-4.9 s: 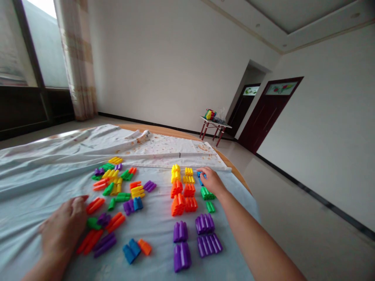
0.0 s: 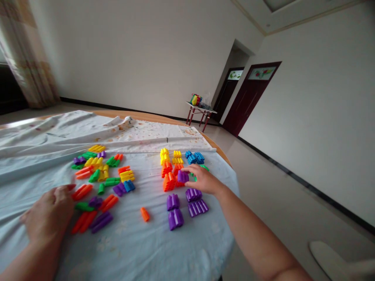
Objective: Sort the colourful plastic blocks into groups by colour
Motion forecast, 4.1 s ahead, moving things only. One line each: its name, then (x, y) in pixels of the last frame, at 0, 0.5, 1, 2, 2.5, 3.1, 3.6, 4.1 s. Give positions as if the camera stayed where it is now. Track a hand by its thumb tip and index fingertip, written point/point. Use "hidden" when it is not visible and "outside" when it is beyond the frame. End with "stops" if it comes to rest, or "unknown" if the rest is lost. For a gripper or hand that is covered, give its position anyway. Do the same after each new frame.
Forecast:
purple triple block: (183, 176) (197, 206) stops
orange single block: (145, 214) (145, 214) (145, 214) (145, 214) (145, 214) (135, 205) stops
green double block: (84, 207) (84, 207) (84, 207) (84, 207) (84, 207) (84, 207) (84, 207) (94, 212)
orange double block: (109, 203) (109, 203) (109, 203) (129, 194) (137, 190) hidden hidden (138, 187)
orange double block: (84, 222) (84, 222) (84, 222) (83, 226) (131, 198) stops
purple double block: (101, 222) (101, 222) (101, 222) (129, 207) (141, 202) (139, 194) stops
right hand: (186, 184)/(180, 172) (205, 212)/(193, 199) (203, 212)/(193, 207) (76, 240)/(75, 219) (140, 211)/(141, 201) (139, 200)/(136, 197) (123, 188)/(117, 187) (96, 220)/(97, 209)

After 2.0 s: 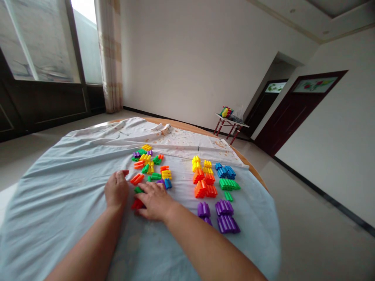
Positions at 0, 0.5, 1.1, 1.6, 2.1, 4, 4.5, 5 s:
orange single block: (180, 211) (180, 211) (173, 200) stops
green double block: (138, 190) (138, 190) (138, 190) (138, 190) (148, 194) (234, 195) stops
orange double block: (138, 204) (170, 193) stops
purple double block: (169, 200) (178, 198) (177, 191) stops
left hand: (120, 173)/(129, 172) (127, 173)/(130, 171) stops
right hand: (135, 213)/(135, 196) (177, 206)/(178, 197) (176, 196)/(174, 193) (166, 182)/(161, 180) (146, 202)/(147, 194) (239, 202)/(233, 192) (198, 186)/(191, 178) (169, 173)/(165, 168)

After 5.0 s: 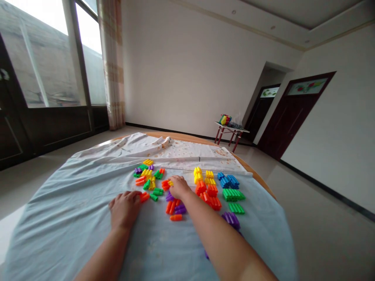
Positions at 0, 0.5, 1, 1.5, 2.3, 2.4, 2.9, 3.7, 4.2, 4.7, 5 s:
orange triple block: (166, 185) (164, 193) (163, 197) (158, 234) (210, 194) (215, 189) (206, 181) hidden hidden hidden hidden
orange double block: (144, 197) (144, 197) (144, 197) (144, 197) (144, 197) (144, 197) (144, 197) (144, 197) (144, 197) (146, 210) (150, 212)
purple double block: hidden hidden hidden (174, 208) (174, 208) (174, 208) (174, 208) (174, 208) (164, 222) (163, 225) (162, 227)
left hand: (138, 195)/(142, 195) (139, 195)/(144, 195) (134, 193)/(138, 192) (140, 194)/(142, 192) (133, 191)/(131, 194) (132, 194)/(130, 196) (133, 195)/(131, 201) (133, 195)/(132, 200) stops
right hand: (171, 187)/(166, 182) (169, 193)/(163, 191) (162, 203)/(163, 197) (160, 239)/(154, 225) (211, 203)/(204, 187) (216, 195)/(209, 182) (207, 185)/(201, 176) (182, 199)/(175, 192) (161, 232)/(166, 223) (149, 214)/(145, 206) (150, 209)/(151, 202)

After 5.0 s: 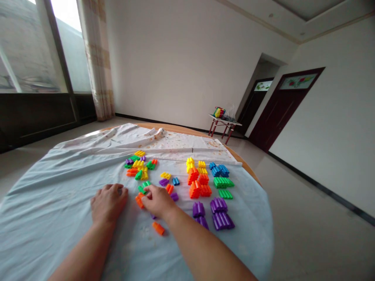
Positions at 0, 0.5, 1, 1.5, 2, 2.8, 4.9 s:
orange double block: (141, 201) (148, 202) (178, 180) (199, 180) (199, 181) hidden hidden
purple double block: (154, 216) (154, 216) (154, 216) (154, 216) (154, 216) (154, 217) (232, 217)
right hand: (142, 198)/(143, 192) (152, 202)/(141, 197) (181, 187)/(174, 174) (202, 185)/(194, 175) (195, 184)/(187, 175) (151, 224)/(152, 212) (238, 216)/(232, 212)

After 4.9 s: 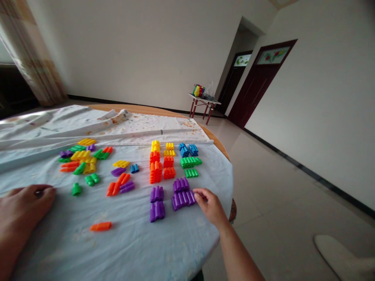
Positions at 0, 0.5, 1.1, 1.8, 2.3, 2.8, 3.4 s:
orange single block: (101, 227) (101, 227) (101, 228) (116, 203) (142, 196) (117, 209) (118, 209)
right hand: (196, 195)/(193, 191) (198, 190)/(194, 187) (99, 236)/(92, 231) (112, 213)/(112, 202) (140, 202)/(140, 196) (114, 215)/(114, 210) (117, 214)/(118, 211)

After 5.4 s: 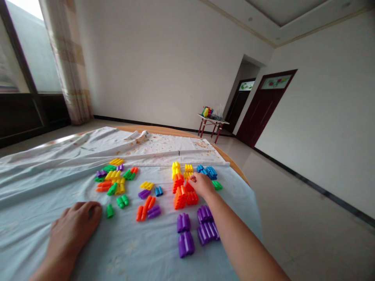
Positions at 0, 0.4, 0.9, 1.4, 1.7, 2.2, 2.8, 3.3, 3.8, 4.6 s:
orange double block: (150, 202) (150, 202) (150, 202) (149, 205) (143, 209) (132, 242) (131, 248) (193, 190) (192, 193) (191, 188)
right hand: (190, 181)/(190, 180) (190, 180)/(190, 180) (149, 204)/(139, 204) (150, 203)/(147, 203) (138, 215)/(144, 207) (131, 255)/(132, 241) (132, 255)/(131, 244) (198, 194)/(192, 189) (199, 197)/(192, 192) (192, 180)/(192, 177)

